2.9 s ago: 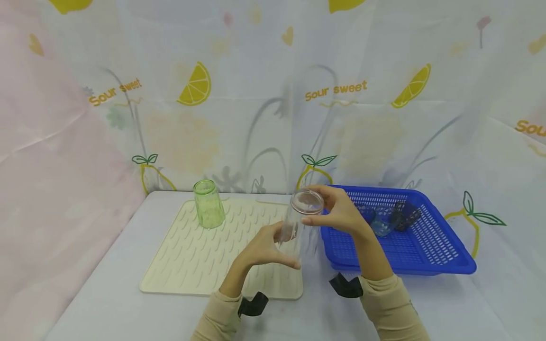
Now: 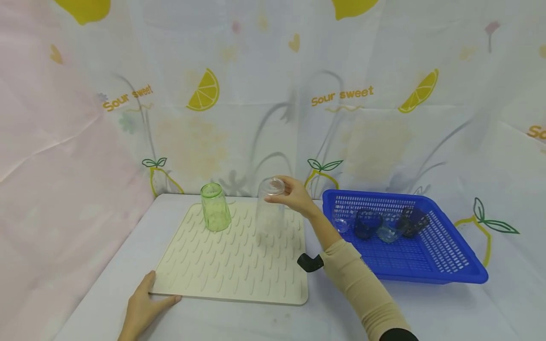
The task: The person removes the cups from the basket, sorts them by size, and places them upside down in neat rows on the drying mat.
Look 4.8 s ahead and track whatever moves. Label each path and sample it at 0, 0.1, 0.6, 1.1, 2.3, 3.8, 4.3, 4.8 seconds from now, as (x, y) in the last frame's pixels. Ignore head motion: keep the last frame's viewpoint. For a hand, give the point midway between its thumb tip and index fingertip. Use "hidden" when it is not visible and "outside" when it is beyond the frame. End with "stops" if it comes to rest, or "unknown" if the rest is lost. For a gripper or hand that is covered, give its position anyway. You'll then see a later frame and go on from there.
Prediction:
tall clear glass: (270, 208) (268, 208) (259, 209) (249, 209) (241, 207) stops
right hand: (264, 190) (261, 190) (249, 192) (240, 193) (233, 193) (259, 200) (277, 202) (301, 212)

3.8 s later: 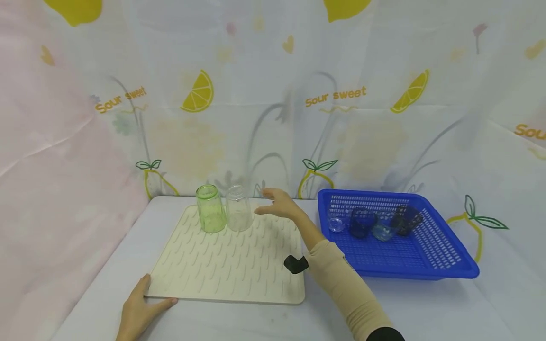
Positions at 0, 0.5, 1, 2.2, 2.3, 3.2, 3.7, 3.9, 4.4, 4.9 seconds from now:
right hand: (254, 200) (272, 203) (297, 212) (359, 222) (362, 222) (403, 218) (416, 210) (420, 207) (422, 206) (418, 208)

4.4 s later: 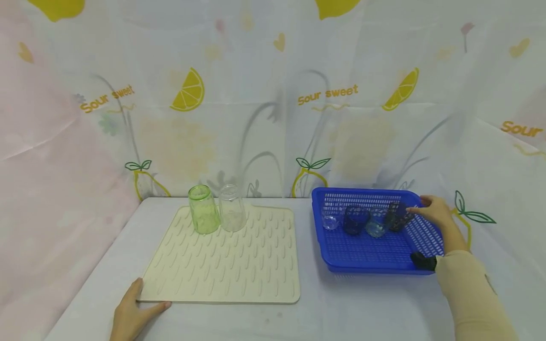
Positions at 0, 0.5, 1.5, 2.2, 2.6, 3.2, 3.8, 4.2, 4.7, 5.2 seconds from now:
small amber glass: (398, 217) (398, 217) (397, 217) (397, 220) (403, 212) (409, 206) (411, 205) (411, 216) (401, 233) (379, 245)
left hand: (146, 293) (147, 293) (147, 293) (146, 294) (147, 293) (147, 294) (148, 294) (149, 293) (149, 292) (162, 280)
right hand: (414, 203) (410, 205) (396, 211) (399, 218) (403, 208) (409, 201) (411, 198) (411, 211) (395, 230) (374, 242)

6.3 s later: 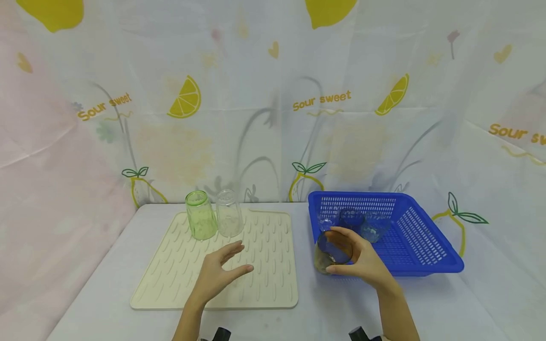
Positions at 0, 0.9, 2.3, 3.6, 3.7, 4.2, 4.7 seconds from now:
small amber glass: (334, 251) (305, 254) (289, 256) (297, 255) (298, 254) (298, 256) (296, 259)
left hand: (242, 255) (282, 254) (287, 253) (280, 253) (280, 254) (286, 266) (287, 271)
right hand: (326, 249) (297, 254) (288, 255) (300, 257) (302, 255) (303, 248) (293, 249)

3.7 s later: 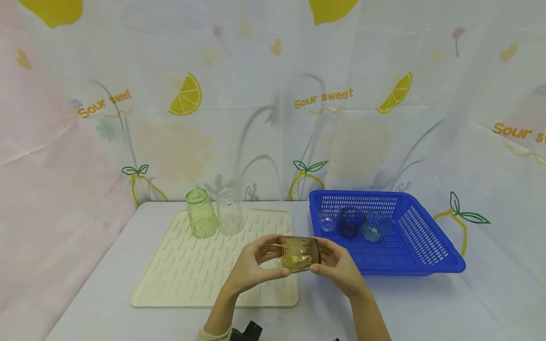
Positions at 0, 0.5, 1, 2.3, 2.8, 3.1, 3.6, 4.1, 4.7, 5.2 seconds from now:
small amber glass: (299, 254) (299, 256) (297, 258) (276, 230) (272, 224) (269, 219) (264, 220) (260, 218) (254, 220) (254, 221)
left hand: (281, 254) (287, 265) (288, 270) (153, 300) (141, 305) stops
right hand: (303, 255) (304, 247) (294, 249) (272, 221) (267, 216) (264, 211) (258, 211) (254, 209) (248, 211) (248, 215)

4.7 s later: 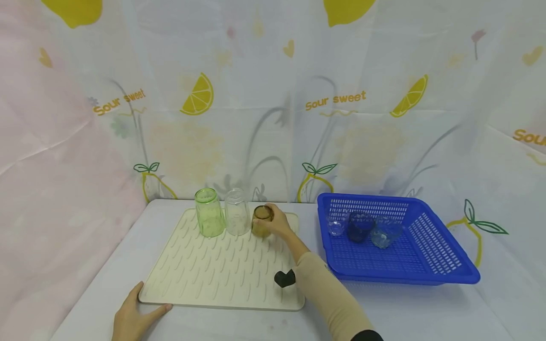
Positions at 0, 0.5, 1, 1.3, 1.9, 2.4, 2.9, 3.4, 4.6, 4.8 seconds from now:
right hand: (256, 212) (256, 215) (261, 215) (266, 214) (278, 219) (297, 227) (326, 238) (356, 240) (394, 223) (395, 217)

